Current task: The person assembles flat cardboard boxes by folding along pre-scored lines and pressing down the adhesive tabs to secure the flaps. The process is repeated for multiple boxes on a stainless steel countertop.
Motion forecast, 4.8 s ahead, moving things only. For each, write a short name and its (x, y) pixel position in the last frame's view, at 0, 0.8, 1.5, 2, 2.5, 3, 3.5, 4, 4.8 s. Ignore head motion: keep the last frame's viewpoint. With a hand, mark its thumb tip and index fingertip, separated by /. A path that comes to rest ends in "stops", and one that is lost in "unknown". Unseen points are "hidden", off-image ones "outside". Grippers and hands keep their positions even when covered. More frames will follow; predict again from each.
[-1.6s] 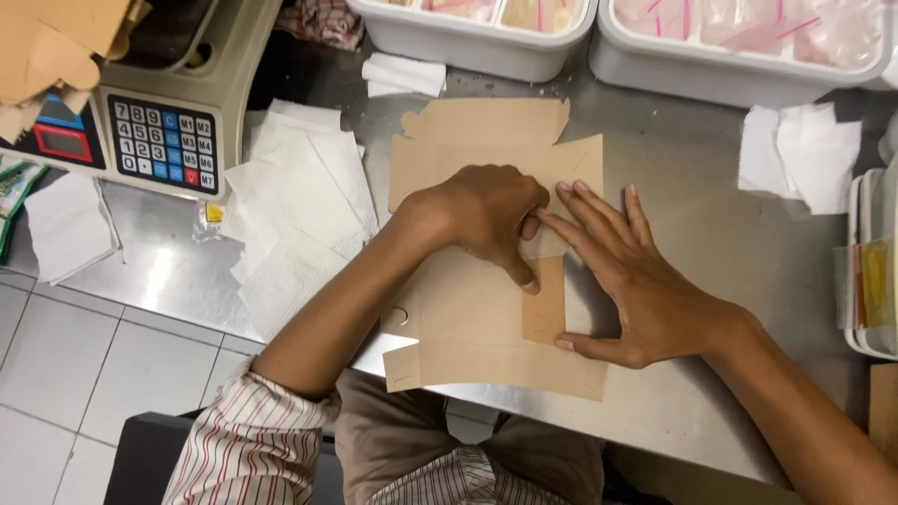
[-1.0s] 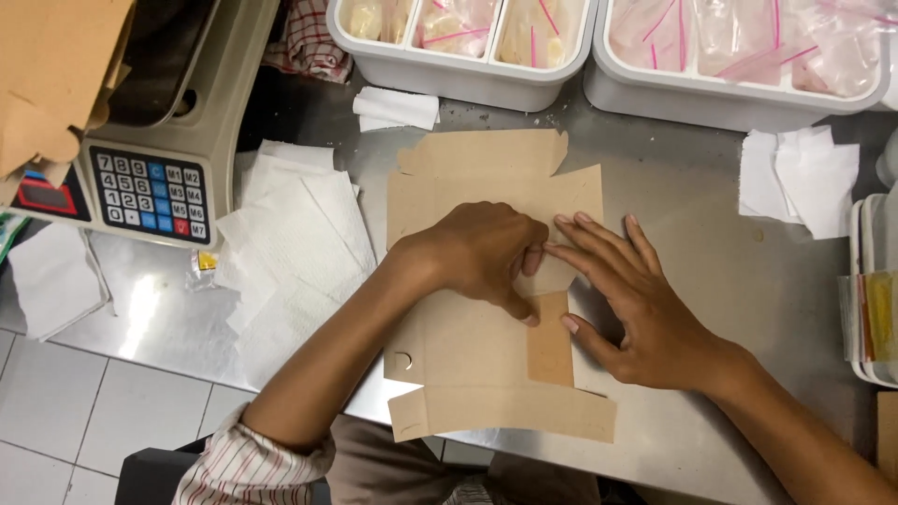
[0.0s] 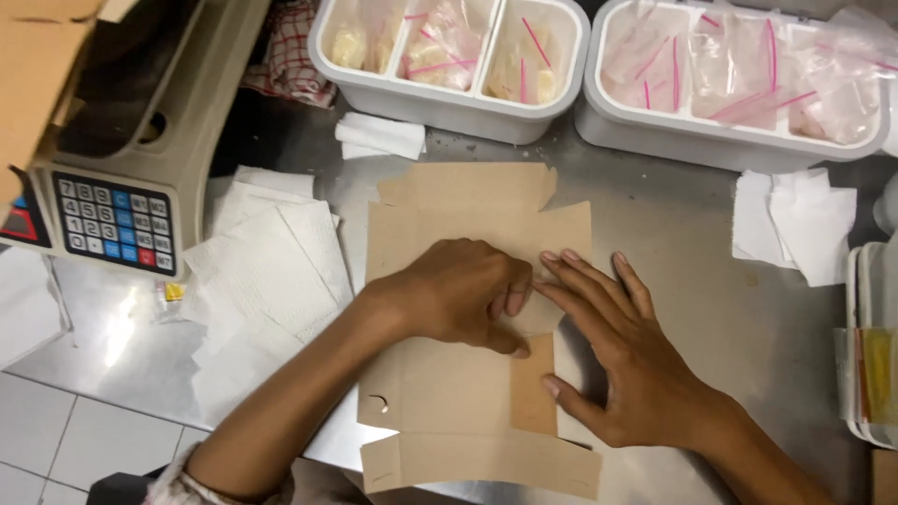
right hand: (539, 377)/(530, 284) (540, 415)/(530, 285) (547, 341)/(540, 272) (542, 415)/(538, 272) (542, 381)/(543, 263) (548, 337)/(543, 264) (533, 406)/(540, 267) (539, 425)/(536, 272) (549, 341)/(540, 266)

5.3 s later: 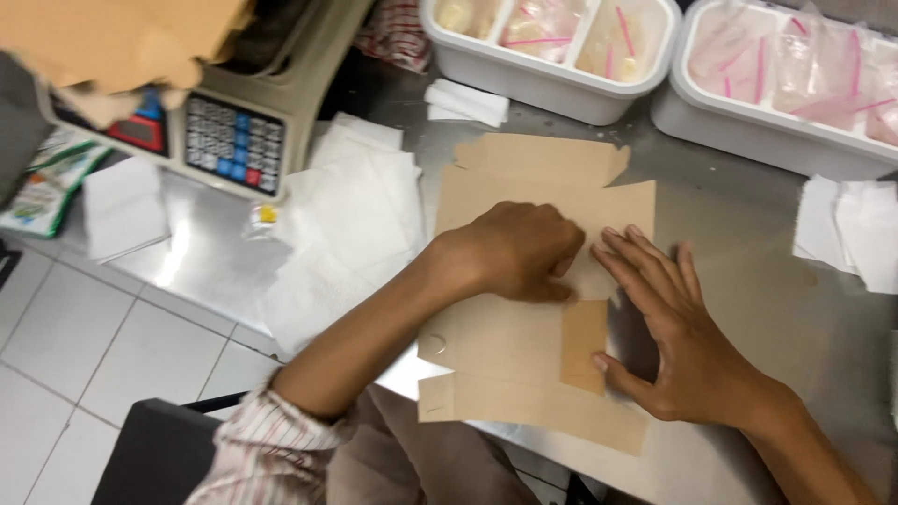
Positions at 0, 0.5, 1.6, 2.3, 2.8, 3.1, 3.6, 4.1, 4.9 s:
flat brown cardboard box blank: (537, 288) (537, 290) (534, 268) (533, 270) (537, 280) (541, 284) (550, 296) (553, 295) (552, 285)
left hand: (569, 294)/(549, 270) (459, 262)/(452, 251) (268, 341)/(261, 327) (339, 294)/(337, 251) (443, 352)/(432, 299) (450, 351)/(434, 274) (465, 338)/(455, 285) (495, 356)/(506, 328) (496, 313)/(525, 281)
right hand: (593, 355)/(593, 247) (597, 355)/(552, 316) (589, 332)/(556, 299) (589, 334)/(553, 309) (592, 341)/(560, 313) (596, 348)/(560, 316) (589, 357)/(566, 325) (572, 377)/(549, 322) (552, 391)/(517, 339)

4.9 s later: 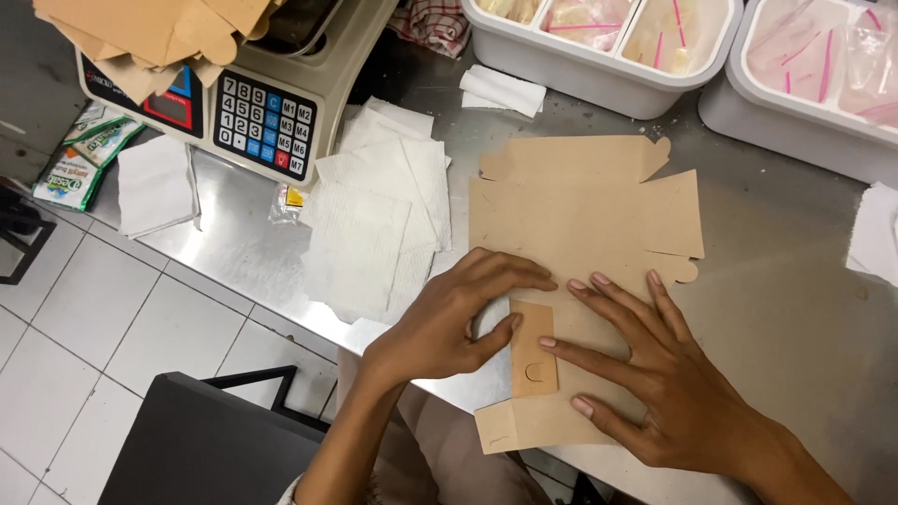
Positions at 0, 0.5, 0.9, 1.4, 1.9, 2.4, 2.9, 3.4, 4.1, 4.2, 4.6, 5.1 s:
left hand: (523, 318)/(555, 287) (528, 361)/(559, 297) (527, 385)/(561, 296) (524, 349)/(557, 287) (517, 313)/(547, 276) (524, 382)/(562, 297) (524, 390)/(562, 294) (517, 339)/(555, 283) (526, 355)/(556, 283) (527, 369)/(558, 286) (527, 395)/(562, 290) (523, 321)/(553, 279)

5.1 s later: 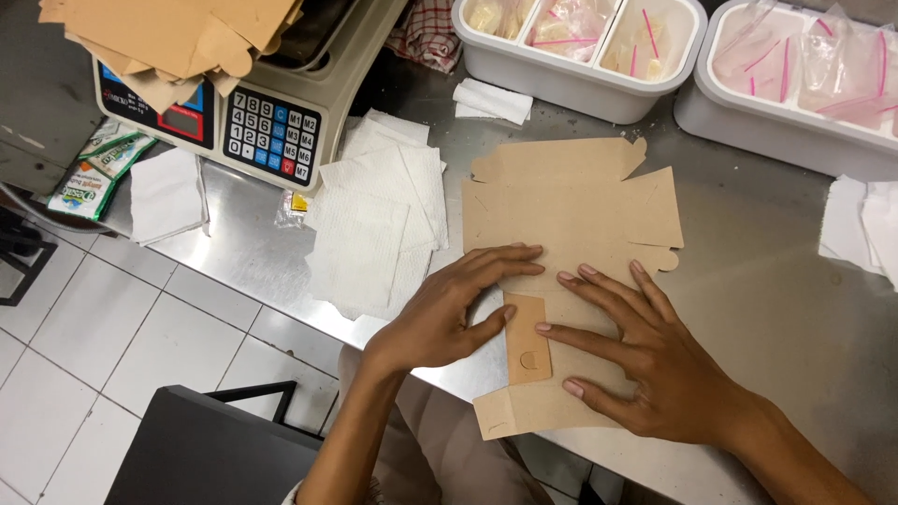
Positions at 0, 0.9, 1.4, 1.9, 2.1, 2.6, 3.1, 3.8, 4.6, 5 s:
flat brown cardboard box blank: (571, 285) (574, 287) (575, 286) (574, 288) (574, 286) (573, 287) (581, 297) (630, 317) (572, 336) (567, 332)
left hand: (516, 310)/(544, 268) (519, 371)/(554, 285) (518, 345)/(550, 280) (510, 305)/(540, 263) (512, 311)/(542, 267) (521, 365)/(550, 276) (511, 379)/(549, 302) (498, 367)/(476, 347) (516, 244)/(502, 232) (602, 221)/(575, 166)
right hand: (567, 384)/(539, 332) (568, 384)/(540, 333) (568, 384)/(539, 333) (567, 383)/(538, 333) (568, 384)/(540, 333) (569, 384)/(539, 333) (667, 334)/(613, 305) (727, 322)/(743, 302) (669, 318)/(683, 341) (657, 299)/(713, 285)

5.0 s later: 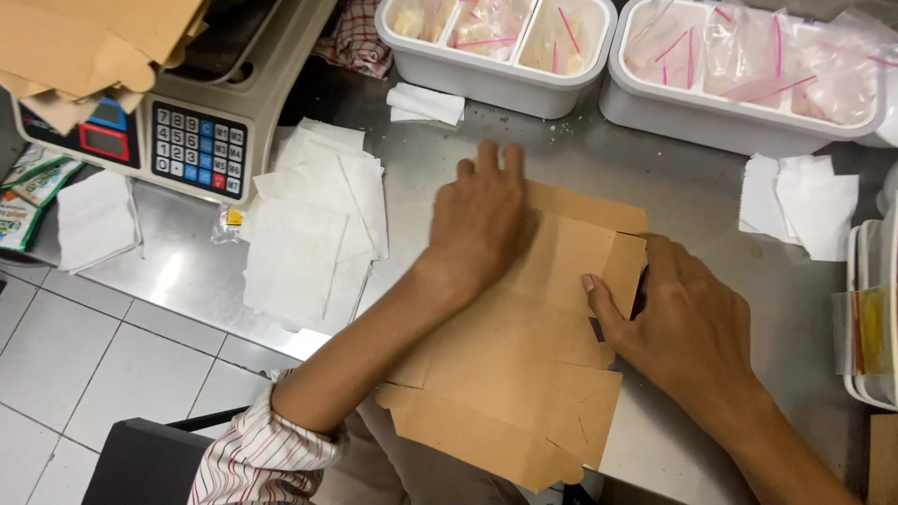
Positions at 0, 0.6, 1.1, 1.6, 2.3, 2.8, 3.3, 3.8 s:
flat brown cardboard box blank: (512, 325) (508, 304) (511, 305) stops
left hand: (539, 214)/(507, 162) (600, 238)/(573, 173) (593, 246)/(597, 195) (587, 260)/(600, 234) stops
right hand: (591, 285)/(643, 267) (638, 258)/(621, 210) (599, 256)/(622, 204) (609, 257)/(617, 205) (578, 303)/(606, 203) (612, 247)/(619, 201) (588, 284)/(609, 199) (575, 316)/(603, 202)

